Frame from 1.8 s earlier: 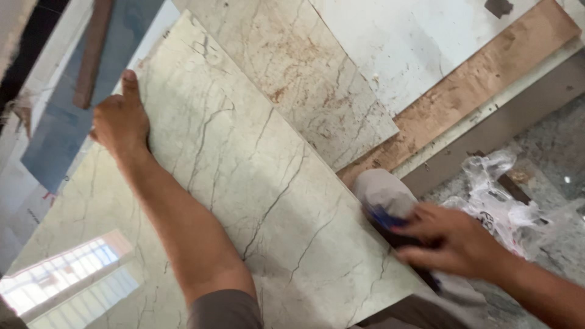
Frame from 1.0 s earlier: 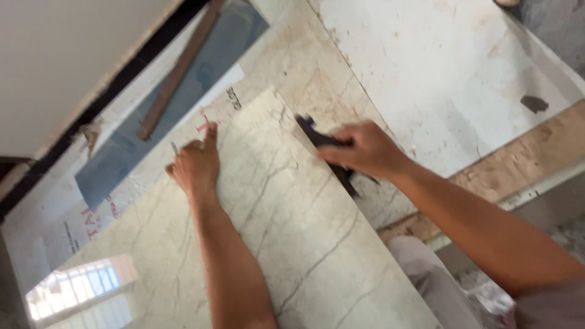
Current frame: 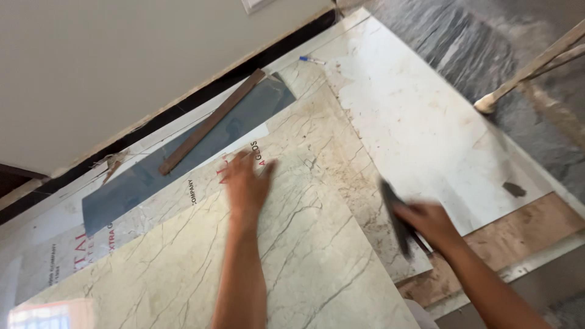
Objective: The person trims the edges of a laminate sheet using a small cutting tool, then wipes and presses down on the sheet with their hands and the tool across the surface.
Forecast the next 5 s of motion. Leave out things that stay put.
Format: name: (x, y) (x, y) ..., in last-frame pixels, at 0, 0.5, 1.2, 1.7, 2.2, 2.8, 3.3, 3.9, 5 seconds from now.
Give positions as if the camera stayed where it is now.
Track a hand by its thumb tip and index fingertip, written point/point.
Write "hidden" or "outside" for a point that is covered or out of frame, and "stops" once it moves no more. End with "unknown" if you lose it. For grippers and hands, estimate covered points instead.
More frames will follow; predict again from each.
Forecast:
cream marble-patterned laminate sheet: (215, 274) outside outside outside outside outside outside outside outside
small black and blue hand plane: (399, 218) (448, 279) outside outside outside outside (435, 327) (360, 217) (466, 324)
left hand: (278, 158)/(258, 145) outside/(396, 306) outside outside/(392, 308) outside (331, 274)/(289, 246) (330, 277)/(288, 245) (329, 281)/(288, 247) (351, 313)/(304, 272)
right hand: (396, 207)/(395, 214) (500, 277)/(492, 285) outside outside outside outside (429, 323)/(437, 299) (357, 218)/(364, 221) (454, 314)/(461, 313)

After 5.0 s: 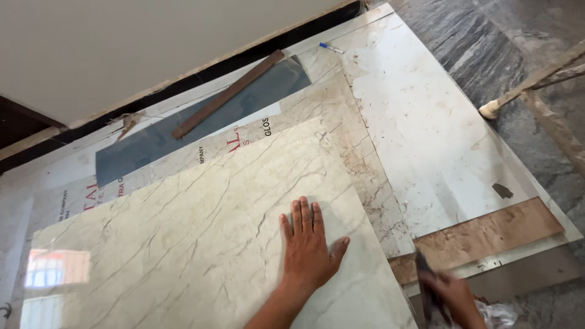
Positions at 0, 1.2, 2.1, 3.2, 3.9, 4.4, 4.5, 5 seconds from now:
cream marble-patterned laminate sheet: (201, 256) (168, 281) (206, 248) (225, 228) (260, 226) (261, 223) (257, 224) (251, 226)
small black and blue hand plane: (428, 285) hidden hidden outside outside outside outside outside
left hand: (346, 238)/(312, 203) outside (145, 326)/(128, 317) (162, 299)/(130, 291) (318, 259)/(292, 214) (316, 253)/(291, 211) stops
right hand: (420, 274)/(425, 279) (429, 286)/(415, 272) outside outside outside outside outside outside

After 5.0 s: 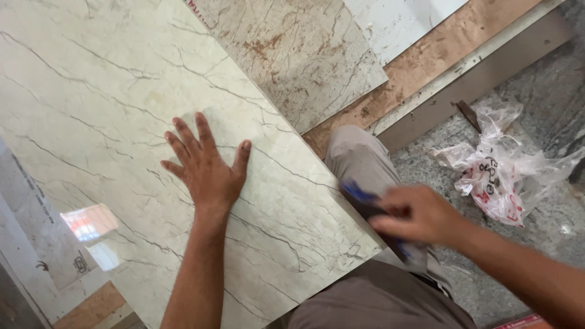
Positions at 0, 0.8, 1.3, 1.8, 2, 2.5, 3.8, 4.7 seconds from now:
cream marble-patterned laminate sheet: (151, 155) (153, 139) (155, 146) (150, 134) (142, 130) (151, 140) (168, 185) (153, 191)
small black and blue hand plane: (377, 218) (317, 157) (390, 241) (290, 141) (344, 198) (226, 56) (417, 210) (395, 242)
left hand: (249, 143)/(198, 114) (246, 145)/(193, 118) (245, 149)/(192, 124) (244, 151)/(192, 125) (246, 151)/(194, 126) (248, 153)/(200, 127) (388, 255)/(387, 238) (369, 253)/(350, 236)
right hand: (377, 226)/(381, 220) (316, 161)/(319, 158) (392, 252)/(383, 236) (294, 146)/(305, 150) (340, 208)/(338, 192) (220, 52)/(226, 51) (425, 211)/(420, 204) (398, 248)/(394, 237)

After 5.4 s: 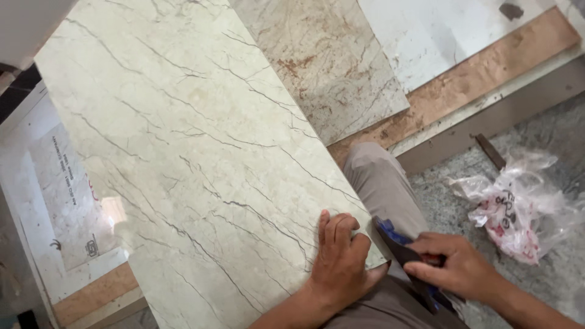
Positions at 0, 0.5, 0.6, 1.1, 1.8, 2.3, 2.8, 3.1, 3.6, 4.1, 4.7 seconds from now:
cream marble-patterned laminate sheet: (192, 160) (189, 125) (180, 120) (196, 129) (195, 91) (173, 94) (209, 133) (206, 138) (199, 133) (200, 145) (200, 167)
small black and blue hand plane: (408, 261) (346, 176) (375, 225) (280, 72) (252, 23) (406, 152) (437, 206) (441, 202) (431, 211) (434, 220) (421, 245)
left hand: (385, 263)/(366, 242) (310, 182)/(279, 153) (281, 148)/(238, 122) (293, 149)/(256, 123) (297, 144)/(258, 118) (353, 190)/(338, 167) (400, 255)/(396, 250) (397, 244)/(395, 232) (427, 263)/(452, 218) (396, 267)/(394, 194) (379, 252)/(352, 196)
right hand: (409, 266)/(406, 257) (353, 185)/(353, 175) (379, 237)/(373, 225) (281, 75)/(286, 74) (245, 19)/(251, 22) (411, 149)/(410, 152) (440, 202)/(434, 203) (444, 196)/(437, 198) (448, 201)/(425, 193) (445, 221)/(433, 213) (424, 245)/(417, 237)

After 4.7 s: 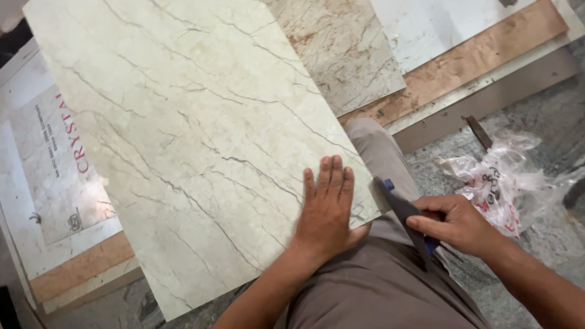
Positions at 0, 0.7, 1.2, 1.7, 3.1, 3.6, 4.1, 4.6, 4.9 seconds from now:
cream marble-patterned laminate sheet: (197, 128) (194, 130) (197, 123) (191, 123) (136, 106) (184, 91) (176, 88) (175, 72) (178, 72)
small black and blue hand plane: (408, 221) (413, 217) (407, 209) (410, 214) (290, 124) (295, 181) (284, 31) (287, 30) (292, 64)
left hand: (367, 225)/(344, 167) (372, 224)/(349, 166) (371, 222)/(350, 165) (370, 225)/(349, 168) (266, 245)/(235, 204) (222, 25)/(193, 11) (224, 13)/(195, 4) (224, 9)/outside (226, 13)/(194, 2)
right hand: (410, 220)/(405, 215) (416, 214)/(412, 209) (414, 216)/(411, 210) (416, 218)/(411, 207) (290, 117)/(288, 116) (292, 184)/(297, 177) (283, 29)/(288, 39) (286, 29)/(288, 35) (291, 65)/(293, 75)

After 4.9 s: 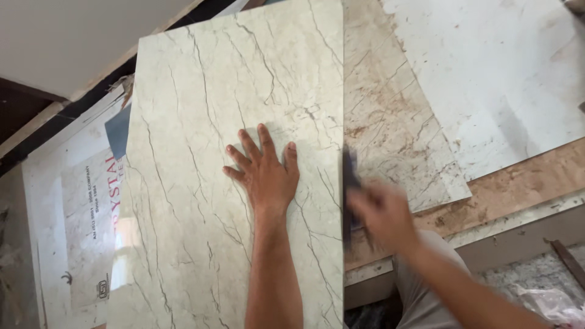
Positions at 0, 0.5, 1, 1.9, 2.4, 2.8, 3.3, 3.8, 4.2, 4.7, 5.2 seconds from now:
cream marble-patterned laminate sheet: (236, 201) (233, 202) (231, 190) (225, 199) (221, 263) (217, 244) (223, 177) (213, 154) (209, 144) (217, 146) (216, 121)
small black and blue hand plane: (351, 196) (350, 106) (354, 236) (363, 80) (492, 274) (406, 205) (350, 180) (353, 51) (356, 167) (354, 104) (357, 89)
left hand: (290, 147)/(258, 130) (292, 147)/(258, 130) (293, 145)/(259, 127) (299, 141)/(266, 122) (298, 150)/(262, 128) (298, 162)/(261, 141) (275, 80)/(224, 83) (277, 95)/(231, 103) (279, 98)/(234, 103) (280, 100)/(235, 104) (349, 98)/(350, 76)
right hand: (352, 200)/(351, 207) (347, 103)/(346, 109) (355, 252)/(359, 250) (363, 82)/(364, 86) (504, 271)/(500, 263) (418, 202)/(407, 197) (356, 180)/(355, 188) (351, 48)/(356, 59) (350, 160)/(355, 170) (348, 100)/(353, 113) (375, 90)/(372, 100)

